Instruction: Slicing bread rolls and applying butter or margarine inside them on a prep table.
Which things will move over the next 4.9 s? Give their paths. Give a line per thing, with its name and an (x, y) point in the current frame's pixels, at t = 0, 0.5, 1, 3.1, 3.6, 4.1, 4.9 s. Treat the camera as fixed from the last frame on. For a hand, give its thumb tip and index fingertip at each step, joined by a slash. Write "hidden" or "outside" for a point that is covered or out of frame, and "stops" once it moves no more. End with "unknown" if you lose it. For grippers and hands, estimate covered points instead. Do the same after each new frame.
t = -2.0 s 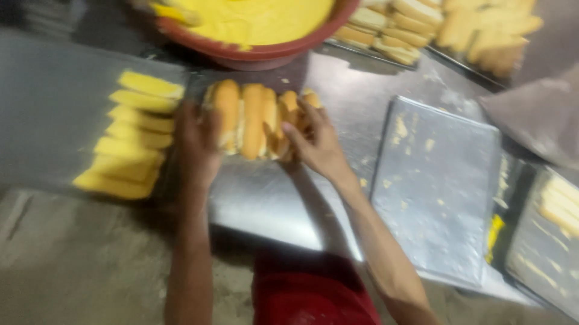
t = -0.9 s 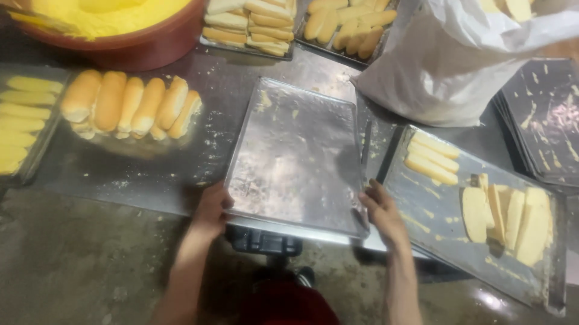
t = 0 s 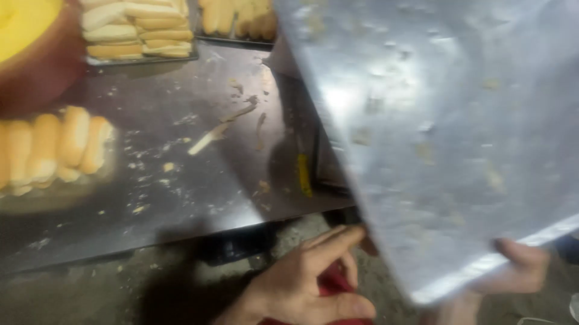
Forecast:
empty metal baking tray: (443, 135) (544, 74) (471, 53) hidden hidden (289, 15) (289, 15)
dark-rimmed baking tray of rolls: (237, 20) (237, 20) (237, 20) outside outside outside (217, 126)
joined pair of bread rolls: hidden hidden hidden outside outside outside (142, 68)
bread roll: hidden hidden hidden outside outside outside (180, 57)
joined pair of bread rolls: hidden hidden hidden outside outside outside (208, 44)
bread roll: hidden hidden hidden (270, 13) outside (266, 19) (259, 139)
bread roll: hidden hidden hidden (282, 12) outside (284, 14) (281, 125)
bread roll: hidden hidden hidden outside outside outside (208, 100)
bread roll: hidden hidden hidden outside outside outside (226, 69)
left hand: (368, 309)/(373, 235) (398, 210)/(396, 190) (345, 217)/(337, 202) unknown
right hand: (495, 244)/(491, 236) outside (520, 79)/(506, 71) (261, 31)/(262, 26) outside outside (257, 188)/(262, 191)

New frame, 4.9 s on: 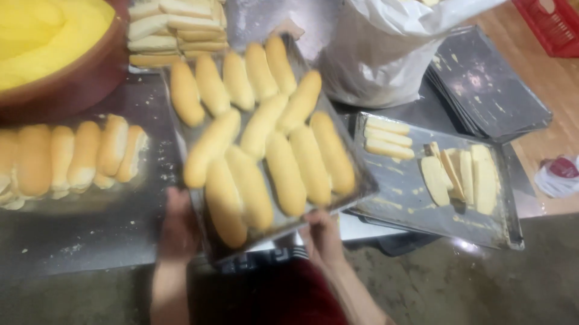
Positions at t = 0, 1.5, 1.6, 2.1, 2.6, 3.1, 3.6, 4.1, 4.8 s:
dark-rimmed baking tray of rolls: (267, 149) (261, 176) stops
joined pair of bread rolls: (199, 88) (224, 140) (233, 142) (220, 153) (167, 182) (178, 176) stops
bread roll: (238, 79) (249, 145) (259, 146) (269, 156) (252, 157) (260, 168) (241, 199) (236, 199) (231, 182)
joined pair of bread rolls: (271, 69) (273, 137) (284, 139) (308, 135) (272, 148) (286, 150) (284, 157) (270, 142) (47, 145)
bread roll: (310, 165) (288, 212) stops
bread roll: (333, 152) (300, 203) stops
bread roll: (264, 125) (260, 172) stops
bread roll: (300, 101) (295, 159) stops
left hand: (163, 192)/(199, 179) (231, 125)/(233, 127) (238, 126)/(239, 129) (229, 163)/(231, 138) (157, 176)/(151, 171) (260, 158)/(251, 137) (237, 166)/(232, 155) (168, 157)/(163, 151) (50, 147)/(12, 136)
right hand: (306, 215)/(311, 219) (268, 123)/(273, 124) (273, 126)/(276, 128) (296, 152)/(289, 122) (274, 142)/(274, 132) (266, 157)/(265, 145) (288, 145)/(285, 138) (275, 124)/(270, 121) (61, 143)/(77, 119)

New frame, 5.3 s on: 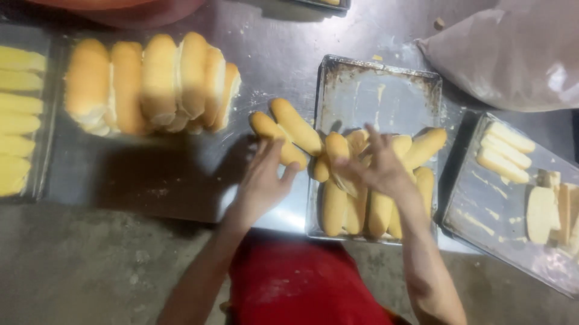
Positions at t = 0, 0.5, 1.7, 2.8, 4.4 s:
joined pair of bread rolls: (287, 132) (299, 142) (127, 173) (112, 170) (112, 170)
left hand: (291, 167)/(286, 141) (278, 162)/(296, 116) (124, 177)/(76, 159) (358, 130)/(330, 118) (339, 209)/(311, 180)
right hand: (336, 153)/(363, 121) (360, 158)/(386, 121) (140, 176)/(149, 144) (438, 130)/(450, 132) (416, 212)/(399, 207)

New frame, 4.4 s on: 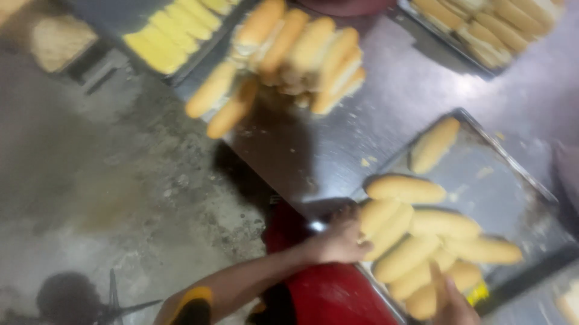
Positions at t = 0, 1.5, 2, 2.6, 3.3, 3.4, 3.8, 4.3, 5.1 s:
bread roll: (422, 275) (422, 275) (516, 305) (350, 168) (247, 123) stops
bread roll: (443, 289) (454, 318) outside (422, 222) (272, 150) (272, 147) (258, 134) stops
left hand: (371, 245)/(359, 205) (472, 261)/(485, 237) outside/(560, 294) (343, 155)/(339, 132) (216, 106)/(201, 80) (214, 112)/(196, 88) (211, 101)/(205, 84) (363, 244)/(362, 215) (429, 215)/(412, 189)
right hand: (445, 300)/(430, 285) (456, 299)/(462, 296) (519, 323)/(533, 308) (441, 204)/(428, 191) (262, 150)/(286, 129) (262, 147)/(285, 123) (273, 150)/(296, 128) (420, 279)/(433, 282) (481, 264)/(460, 253)

